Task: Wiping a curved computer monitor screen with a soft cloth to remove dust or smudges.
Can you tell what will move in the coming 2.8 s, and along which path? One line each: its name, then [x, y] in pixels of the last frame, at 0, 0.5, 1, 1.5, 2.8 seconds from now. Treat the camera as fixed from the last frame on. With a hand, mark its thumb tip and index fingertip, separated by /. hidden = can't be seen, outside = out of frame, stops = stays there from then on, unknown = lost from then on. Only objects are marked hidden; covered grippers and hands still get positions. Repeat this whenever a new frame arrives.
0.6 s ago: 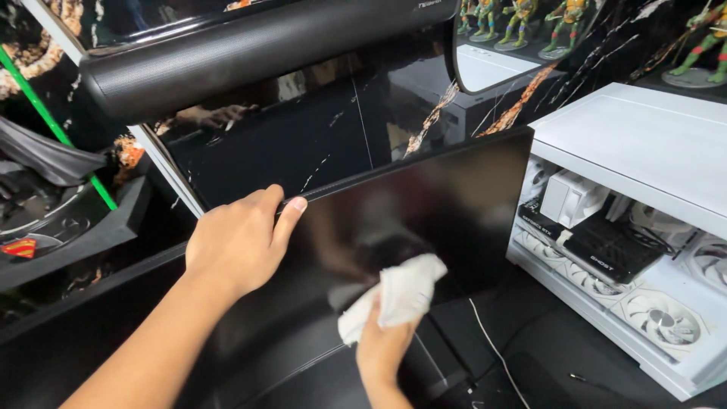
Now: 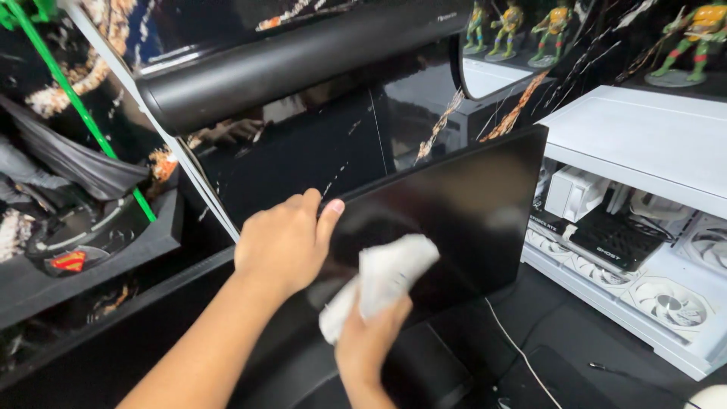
white cleaning cloth: [386, 279] [360, 238] [356, 238] [342, 311] [434, 269]
left hand: [337, 206]/[310, 217] [308, 211]/[296, 227] [282, 225]/[279, 226] [278, 222]/[272, 232] [300, 227]/[283, 233]
right hand: [361, 291]/[387, 277] [338, 263]/[366, 242] [322, 260]/[342, 244] [315, 315]/[337, 302] [405, 261]/[416, 257]

